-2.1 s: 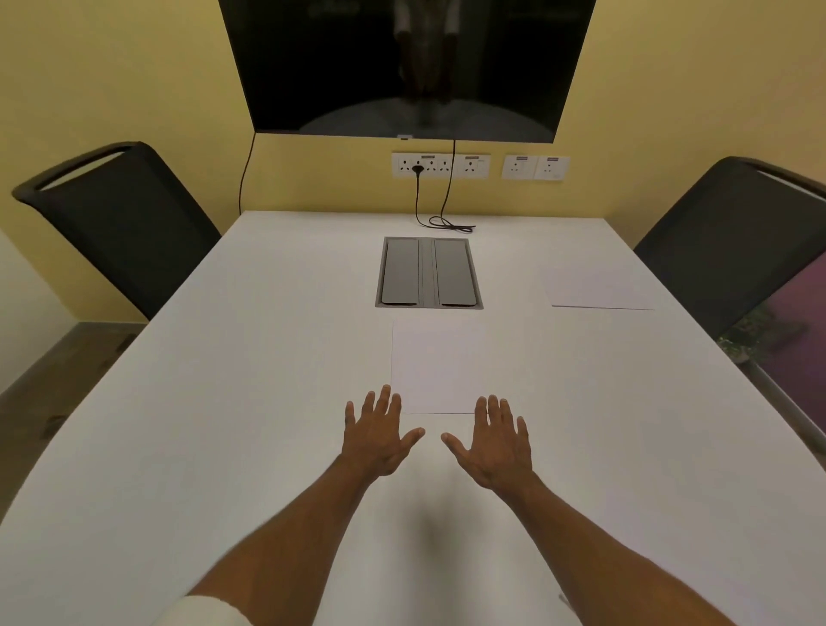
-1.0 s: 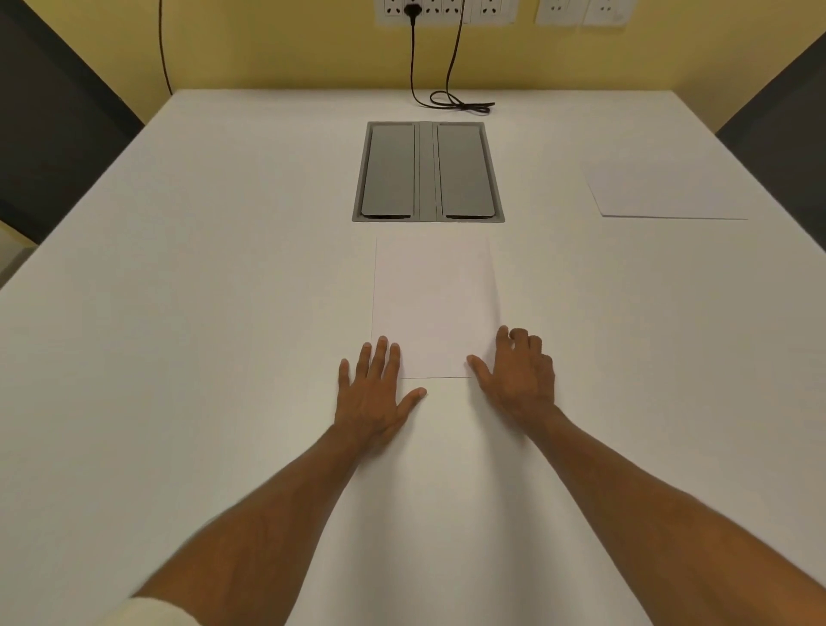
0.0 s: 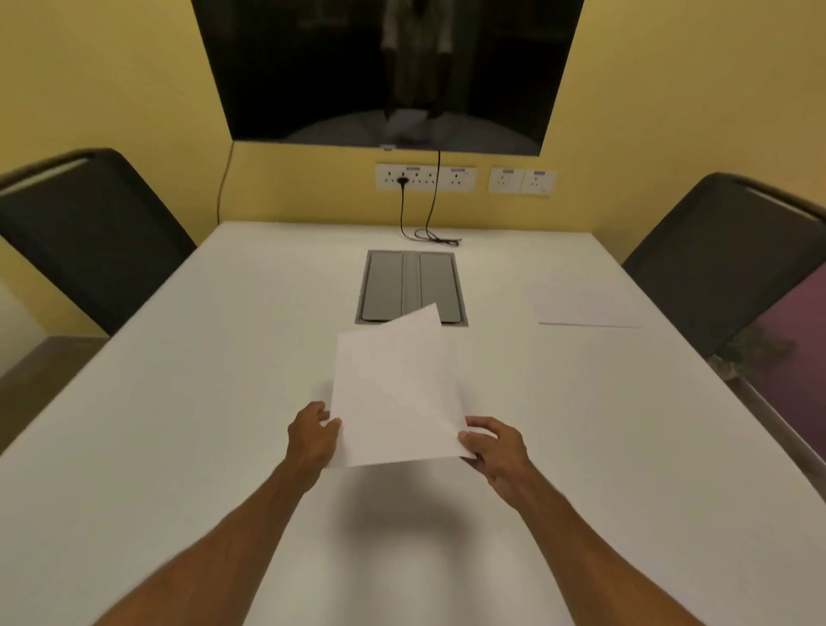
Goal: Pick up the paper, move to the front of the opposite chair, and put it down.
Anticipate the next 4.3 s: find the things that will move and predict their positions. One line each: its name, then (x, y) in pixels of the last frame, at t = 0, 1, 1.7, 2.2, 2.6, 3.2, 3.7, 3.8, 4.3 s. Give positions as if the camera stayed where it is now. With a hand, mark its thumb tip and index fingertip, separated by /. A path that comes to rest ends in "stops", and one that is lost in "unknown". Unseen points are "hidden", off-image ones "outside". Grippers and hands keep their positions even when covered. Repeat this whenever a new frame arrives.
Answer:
white paper sheet: (398, 392) (54, 573) hidden outside outside outside outside outside (54, 609)
left hand: (337, 421)/(323, 409) outside unknown
right hand: (458, 437)/(462, 424) (176, 608)/(199, 565) unknown

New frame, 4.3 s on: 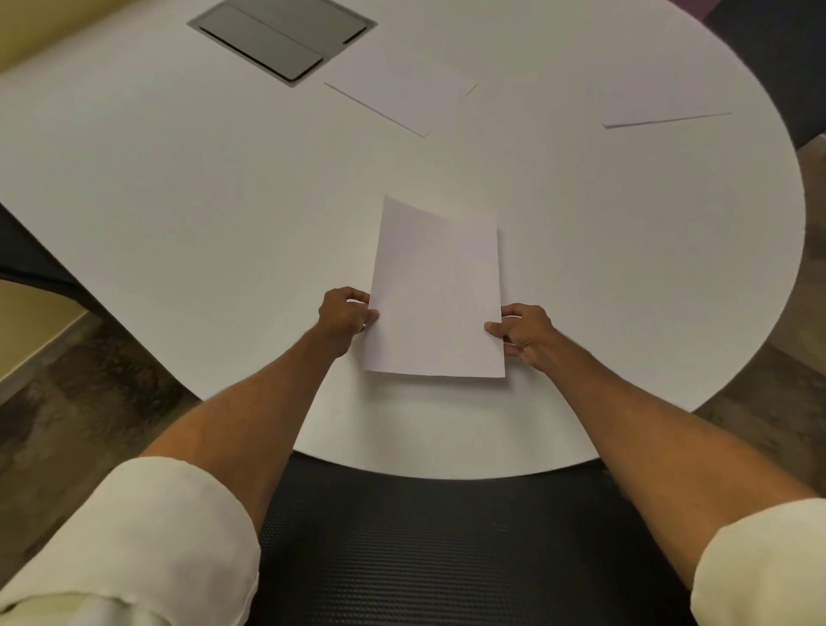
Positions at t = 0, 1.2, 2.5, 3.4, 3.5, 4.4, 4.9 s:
white paper sheet: (435, 292) (449, 308) (434, 302) (433, 302) (434, 302) (422, 320) (422, 320)
left hand: (373, 320)/(370, 306) (417, 342)/(389, 296) (409, 367)/(387, 296) (407, 368)/(385, 298) (407, 368)/(385, 298) (384, 297)/(354, 244) (480, 266)/(431, 211)
right hand: (485, 330)/(489, 320) (476, 345)/(507, 293) (453, 362)/(478, 297) (450, 362)/(476, 298) (451, 362)/(476, 298) (470, 315)/(508, 253) (552, 283)/(589, 212)

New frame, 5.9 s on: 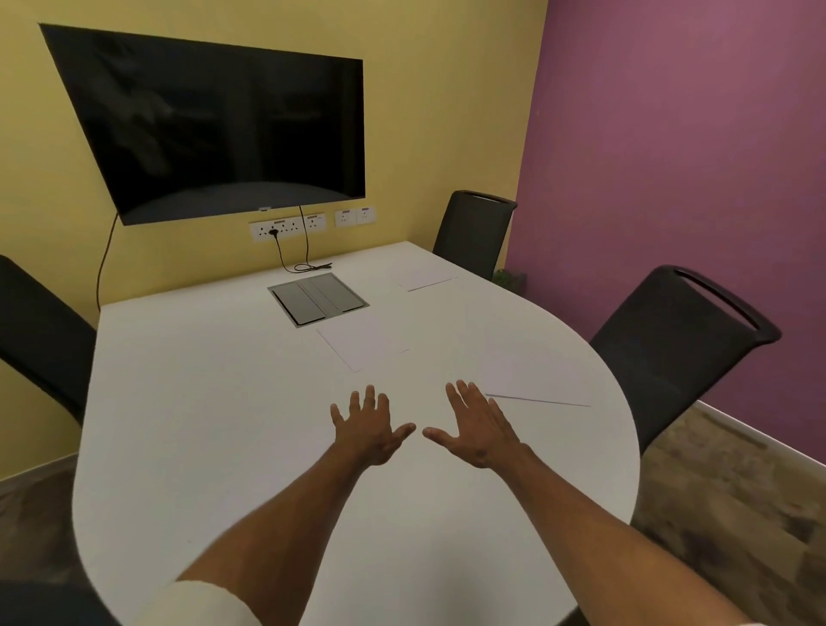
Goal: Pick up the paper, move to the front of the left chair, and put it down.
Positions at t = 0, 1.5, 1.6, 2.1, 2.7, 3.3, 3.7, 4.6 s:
white paper sheet: (363, 342) (363, 342) (363, 342) (363, 342) (378, 361) (373, 357) (277, 389) outside
left hand: (412, 422)/(381, 391) (381, 353)/(358, 348) (379, 355)/(356, 350) (373, 366)/(353, 358) (383, 383)/(366, 379) (356, 366)/(357, 367) (255, 412)/(246, 421) unknown
right hand: (427, 427)/(452, 382) (401, 347)/(408, 332) (397, 349)/(404, 335) (387, 351)/(397, 338) (407, 352)/(408, 350) (413, 339)/(413, 336) (337, 362)/(333, 360) outside

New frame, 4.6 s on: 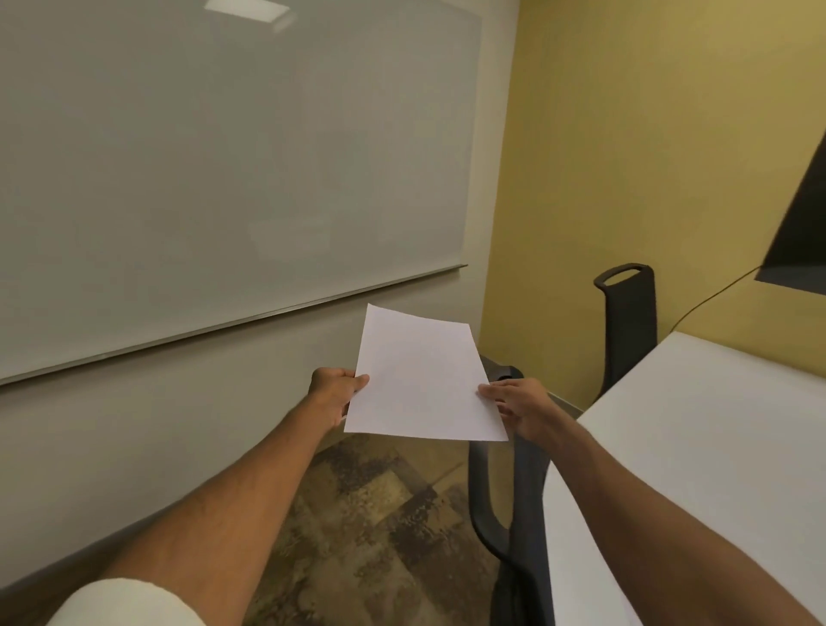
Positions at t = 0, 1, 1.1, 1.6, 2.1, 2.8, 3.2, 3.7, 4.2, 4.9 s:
white paper sheet: (421, 378) (454, 285) (461, 281) (507, 260) (584, 251) (661, 257) (693, 274) (717, 294) (720, 321) (712, 354)
left hand: (367, 382)/(364, 382) (428, 286)/(426, 287) (437, 280)/(435, 281) (489, 260)/(488, 261) (567, 251)/(565, 250) (655, 259)/(652, 258) (696, 279)/(700, 281) (721, 302)/(720, 298) (724, 330)/(732, 335) (710, 368)/(717, 370)
right hand: (478, 391)/(480, 393) (482, 300)/(486, 301) (486, 295)/(491, 296) (528, 276)/(532, 277) (604, 268)/(607, 269) (674, 279)/(678, 280) (700, 301)/(703, 300) (719, 328)/(724, 328) (712, 353)/(717, 355) (696, 386)/(700, 390)

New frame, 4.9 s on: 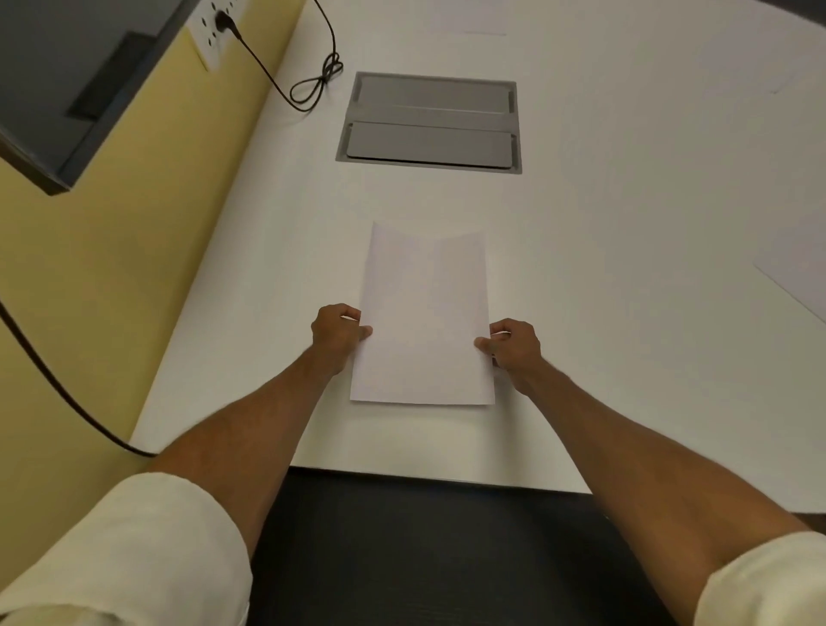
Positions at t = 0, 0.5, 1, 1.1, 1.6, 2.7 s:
left hand: (372, 332)/(363, 320) (376, 336)/(366, 326) (376, 335)/(363, 328) (376, 332)/(361, 324) (399, 370)/(376, 301) (400, 373)/(376, 299)
right hand: (477, 343)/(487, 335) (477, 348)/(486, 338) (477, 354)/(491, 337) (477, 352)/(494, 333) (448, 373)/(485, 311) (444, 378)/(473, 312)

